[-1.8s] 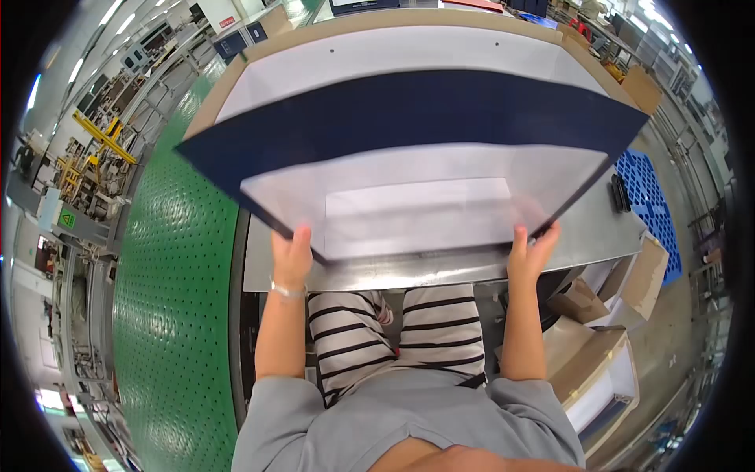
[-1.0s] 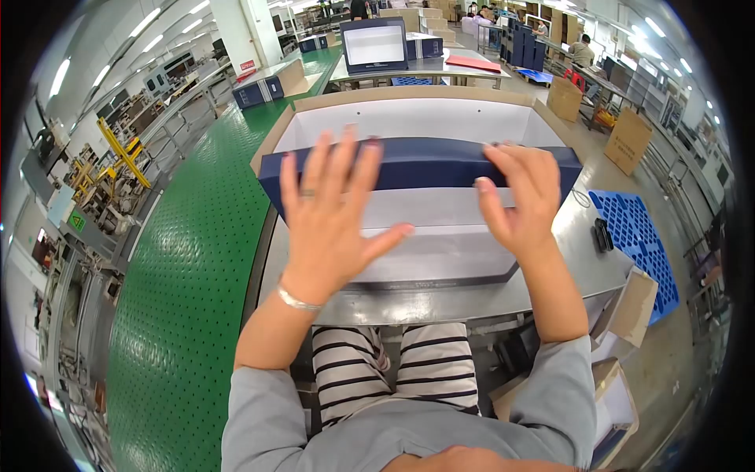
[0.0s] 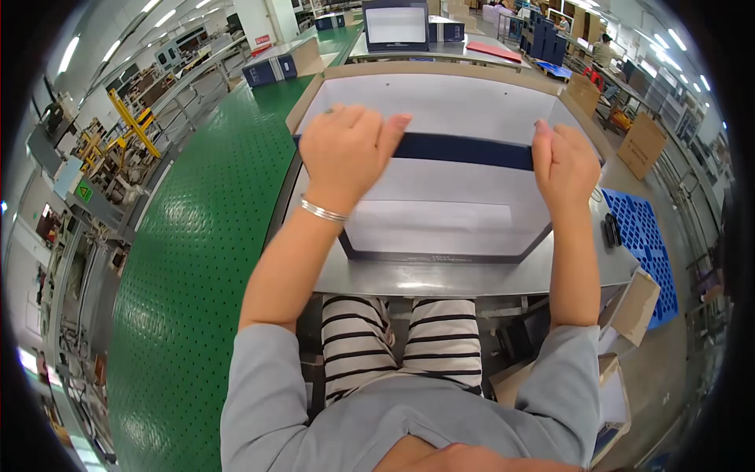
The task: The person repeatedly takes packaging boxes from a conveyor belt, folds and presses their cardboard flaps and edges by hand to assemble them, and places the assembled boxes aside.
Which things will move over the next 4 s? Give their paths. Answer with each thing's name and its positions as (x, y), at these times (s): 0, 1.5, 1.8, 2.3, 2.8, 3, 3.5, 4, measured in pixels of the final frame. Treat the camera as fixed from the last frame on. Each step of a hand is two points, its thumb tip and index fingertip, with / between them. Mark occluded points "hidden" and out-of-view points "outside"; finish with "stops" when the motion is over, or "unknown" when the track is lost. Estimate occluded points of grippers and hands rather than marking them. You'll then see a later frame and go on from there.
navy cardboard box with window: (442, 165) (453, 170) (436, 184) (439, 143) (451, 166) (450, 164) (435, 152) (465, 189)
left hand: (400, 122)/(370, 139) (532, 249)/(503, 241) (330, 209)/(308, 210) (466, 208)/(439, 126) (435, 149)/(411, 153) (419, 116)/(392, 134) (423, 92)/(400, 111) (381, 132)/(362, 156)
right hand: (537, 128)/(547, 153) (600, 259)/(564, 186) (614, 287)/(599, 221) (474, 128)/(476, 107) (560, 107)/(556, 117) (566, 112)/(566, 129) (531, 140)/(541, 147) (607, 284)/(588, 243)

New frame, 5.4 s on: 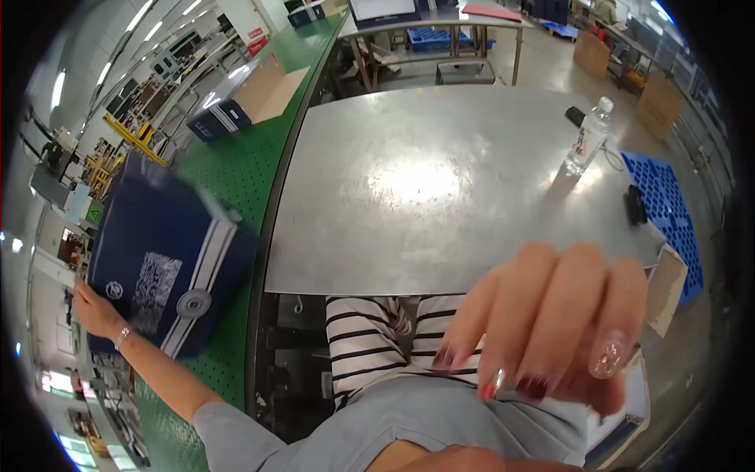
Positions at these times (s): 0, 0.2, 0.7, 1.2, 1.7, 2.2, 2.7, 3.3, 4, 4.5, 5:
navy cardboard box with window: (168, 260) (154, 296) (142, 388) stops
navy cardboard box with window: (242, 100) (242, 100) (242, 100) (242, 100) (242, 100) (242, 100) (242, 100) (242, 100) (216, 182) (276, 91) (266, 112)
left hand: (78, 282)/(79, 280) (96, 290)/(94, 299) (302, 171)/(303, 173) (294, 186)/(301, 192) (312, 184)/(321, 190) (304, 189)/(313, 195) (302, 196)/(312, 203) (303, 220)/(312, 225) (192, 295)/(196, 300) (227, 84)/(237, 90) (239, 108)/(252, 122)
right hand: (574, 433)/(586, 358) (384, 369)/(331, 291) (439, 301)/(325, 243) (337, 357)/(246, 344) (388, 421)/(306, 401) (304, 470)/(232, 423) outside/(241, 452) outside unknown

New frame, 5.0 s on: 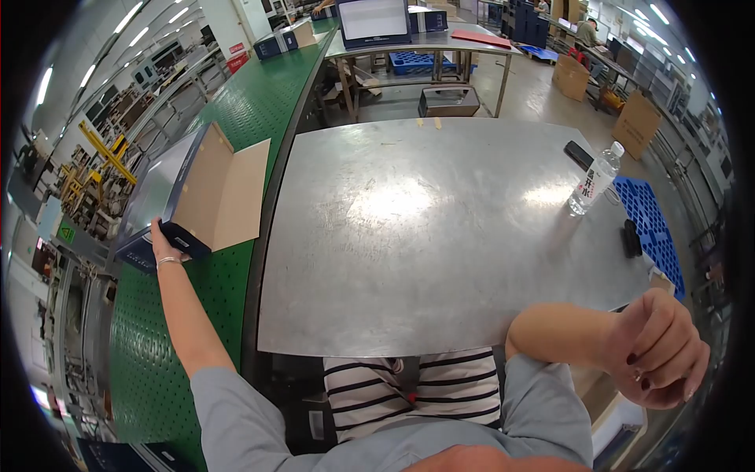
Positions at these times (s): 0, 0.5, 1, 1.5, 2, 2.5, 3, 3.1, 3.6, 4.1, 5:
navy cardboard box with window: (186, 195) (163, 216) (384, 223) (393, 234) (361, 247) (355, 246) (358, 248) (357, 249) (358, 244) (354, 232) (375, 235)
left hand: (156, 214)/(172, 221) (128, 294)/(133, 286) (274, 269)/(291, 262) (290, 250)/(308, 236) (238, 258)/(248, 231) (229, 253)/(241, 228) (218, 273)/(240, 260) (227, 274)/(243, 263) (280, 290)/(272, 268) (302, 251)/(272, 233) (334, 261)/(285, 230)
right hand: (667, 390)/(667, 403) (550, 409)/(539, 404) (665, 352)/(661, 322) (513, 242)/(510, 243) (476, 258)/(478, 260) (459, 271)/(469, 277) (450, 278)/(457, 282) (448, 278)/(454, 282) (447, 276)/(453, 279) (390, 220)/(395, 200) (433, 232)/(435, 186)

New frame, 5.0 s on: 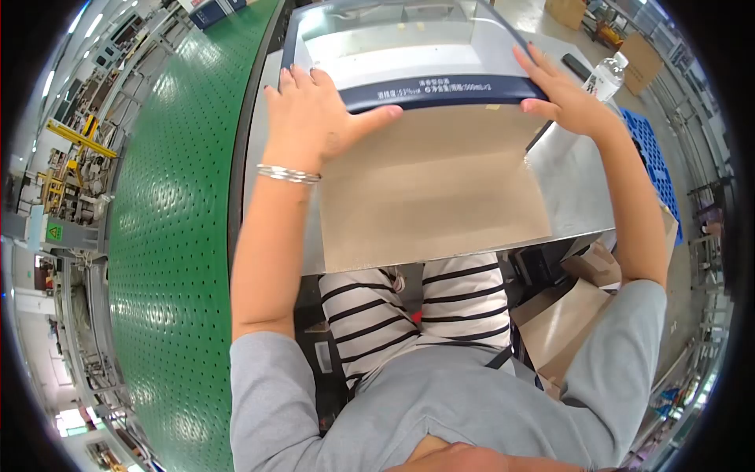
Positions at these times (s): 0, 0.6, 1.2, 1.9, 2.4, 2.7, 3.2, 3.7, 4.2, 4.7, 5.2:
navy cardboard box with window: (422, 106) (390, 84) (394, 79) (381, 70) (405, 65) (408, 66) (397, 63) (400, 69) (419, 77) (421, 106) (414, 69)
left hand: (387, 110)/(315, 75) (325, 147)/(298, 94) (295, 147)/(293, 136) (404, 79)/(386, 26) (428, 50)/(431, 26) (403, 34)/(404, 30) (417, 37)/(405, 45) (458, 99)/(436, 98) (497, 119)/(455, 114) (355, 113)/(342, 124) (472, 178)/(459, 104)
right hand: (519, 89)/(515, 42) (470, 55)/(506, 46) (496, 143)/(525, 136) (418, 49)/(418, 24) (448, 18)/(462, 30) (451, 11)/(471, 33) (472, 48)/(474, 47) (504, 132)/(501, 96) (554, 148)/(520, 102) (588, 241)/(608, 178) (482, 64)/(481, 43)

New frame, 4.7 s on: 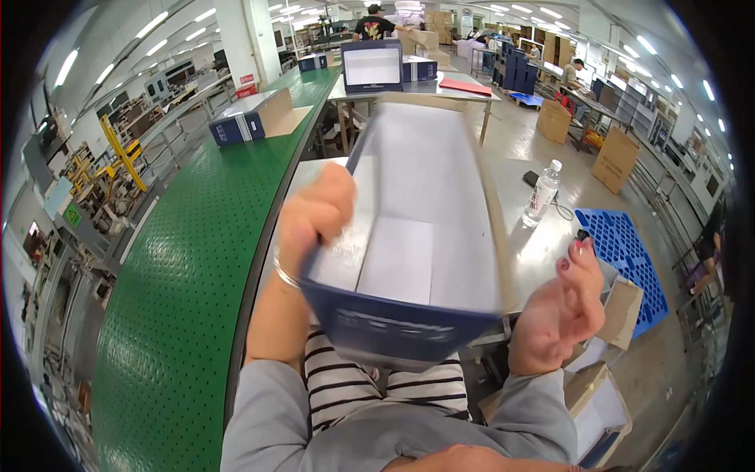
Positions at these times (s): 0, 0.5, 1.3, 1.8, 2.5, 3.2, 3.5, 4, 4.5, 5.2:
navy cardboard box with window: (407, 236) (414, 200) (412, 217) (414, 232) (424, 240) (148, 307) (126, 329) stops
left hand: (328, 235)/(325, 246) (438, 310)/(424, 233) (405, 173)/(378, 180) (351, 168)/(346, 186) (352, 186)/(346, 204) (62, 295)/(69, 309) (73, 283)/(50, 276) (338, 231)/(332, 250) (347, 232)/(346, 244) (323, 222)/(325, 231)
right hand: (571, 363)/(591, 291) (468, 192)/(467, 169) (537, 154)/(541, 180) (551, 312)/(535, 280) (593, 279)/(545, 265) (603, 323)/(557, 312) (392, 370)/(373, 367) (491, 345)/(474, 360) (407, 279)/(388, 278) (220, 298)/(183, 255)

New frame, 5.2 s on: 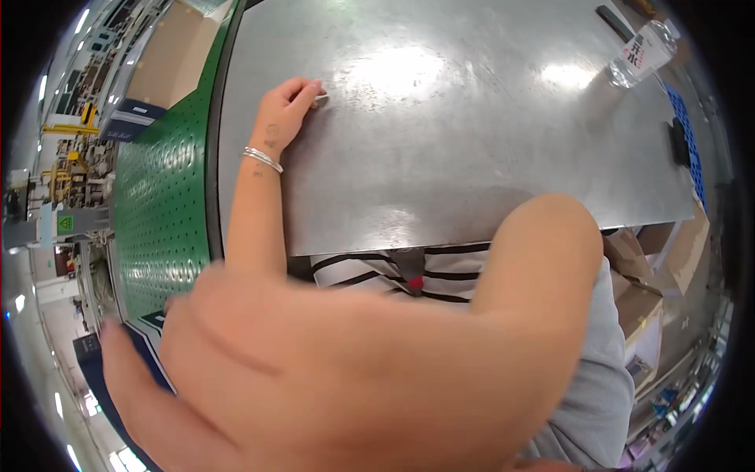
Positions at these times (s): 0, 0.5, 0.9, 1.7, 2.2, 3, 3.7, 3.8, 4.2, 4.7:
navy cardboard box with window: (156, 73) (156, 73) (156, 73) (156, 73) (156, 73) (148, 91) (145, 100) (146, 90) outside outside
left hand: (318, 86)/(323, 96) (326, 73)/(329, 83) (324, 67)/(326, 77) (314, 53)/(314, 62) (309, 45)/(309, 52) (125, 130)/(139, 140) (132, 181)/(138, 168) (136, 182)/(141, 167) (167, 91)/(185, 71) (287, 27)/(304, 17)
right hand: (203, 412)/(124, 398) (429, 368)/(397, 400) (313, 309)/(256, 323) (345, 78)/(330, 70) (314, 45)/(303, 43) (347, 26)/(331, 15) (358, 1)/outside outside outside outside

